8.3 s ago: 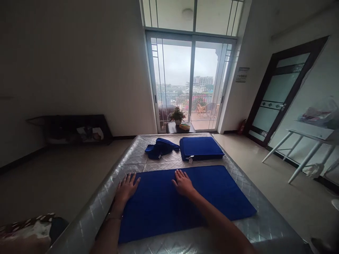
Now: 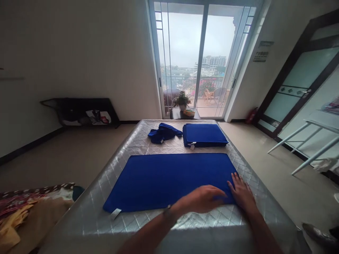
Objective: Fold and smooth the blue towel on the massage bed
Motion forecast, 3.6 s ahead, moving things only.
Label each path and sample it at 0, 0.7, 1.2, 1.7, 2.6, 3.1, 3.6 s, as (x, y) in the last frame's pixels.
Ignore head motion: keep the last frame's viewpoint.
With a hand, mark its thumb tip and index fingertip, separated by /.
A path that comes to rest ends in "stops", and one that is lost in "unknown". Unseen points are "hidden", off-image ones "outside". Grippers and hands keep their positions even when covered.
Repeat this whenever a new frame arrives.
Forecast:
left hand: (211, 203)/(209, 186) (133, 202)/(131, 187) (133, 204)/(131, 190) (126, 206)/(129, 196) (130, 193)/(131, 185) (122, 201)/(128, 193) (119, 205)/(128, 192)
right hand: (230, 183)/(231, 174) (231, 183)/(233, 175) (176, 187)/(181, 174) (232, 186)/(237, 178) (232, 188)/(237, 178) (224, 182)/(227, 174) (177, 181)/(182, 170)

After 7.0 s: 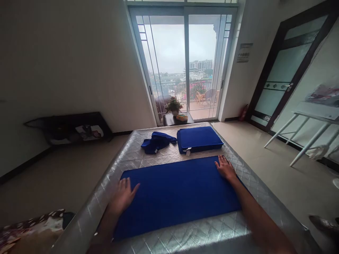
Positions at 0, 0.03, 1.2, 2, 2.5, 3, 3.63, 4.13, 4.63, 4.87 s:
left hand: (140, 185)/(130, 179) (145, 182)/(137, 175) (135, 174)/(129, 169) (134, 175)/(129, 169) (134, 174)/(128, 169) (181, 169)/(178, 162) (137, 174)/(131, 169) stops
right hand: (216, 163)/(219, 156) (216, 163)/(219, 156) (209, 160)/(211, 156) (215, 162)/(217, 156) (218, 161)/(219, 155) (218, 162)/(220, 155) (218, 162)/(220, 155) (174, 171)/(176, 163) (205, 164)/(207, 157) (213, 162)/(217, 155)

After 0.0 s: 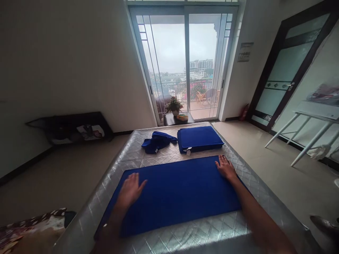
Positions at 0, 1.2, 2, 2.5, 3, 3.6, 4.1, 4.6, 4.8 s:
left hand: (145, 181)/(137, 175) (136, 174)/(130, 168) (135, 175)/(129, 169) (135, 174)/(128, 169) (181, 169)/(178, 161) (137, 174)/(131, 168) stops
right hand: (216, 162)/(219, 156) (209, 160)/(212, 156) (215, 161)/(217, 155) (218, 161)/(220, 155) (218, 161)/(220, 155) (218, 162)/(220, 155) (174, 170)/(176, 162) (205, 163)/(207, 157) (214, 161)/(217, 155)

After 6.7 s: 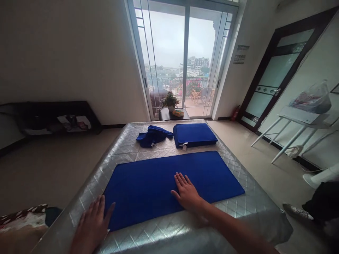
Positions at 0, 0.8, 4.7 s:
left hand: (108, 223)/(113, 202) (126, 194)/(116, 186) unknown
right hand: (171, 191)/(174, 176) (225, 181)/(229, 172) unknown

